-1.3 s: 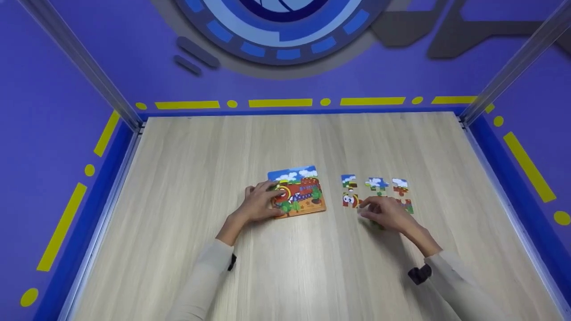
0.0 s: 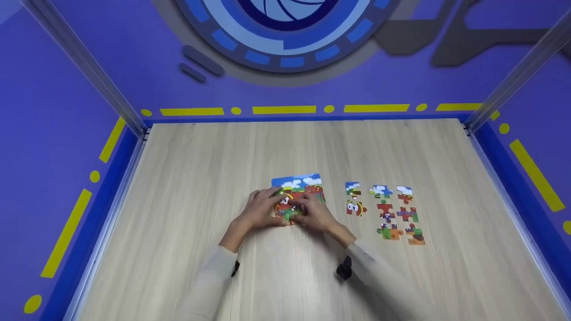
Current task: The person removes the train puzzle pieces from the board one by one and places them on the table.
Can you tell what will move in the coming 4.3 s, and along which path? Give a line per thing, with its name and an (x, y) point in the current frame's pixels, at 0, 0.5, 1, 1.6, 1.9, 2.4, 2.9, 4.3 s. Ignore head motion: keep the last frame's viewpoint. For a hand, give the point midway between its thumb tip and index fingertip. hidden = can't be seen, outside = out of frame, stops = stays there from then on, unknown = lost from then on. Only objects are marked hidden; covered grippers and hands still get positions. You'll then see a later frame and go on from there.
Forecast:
corner puzzle piece with green cactus and red patch: (287, 212) (288, 212) (287, 210) (289, 211) (296, 211) (312, 217) (333, 224) hidden
right hand: (293, 212) (291, 213) (290, 211) (294, 210) (299, 208) (317, 216) (338, 224) unknown

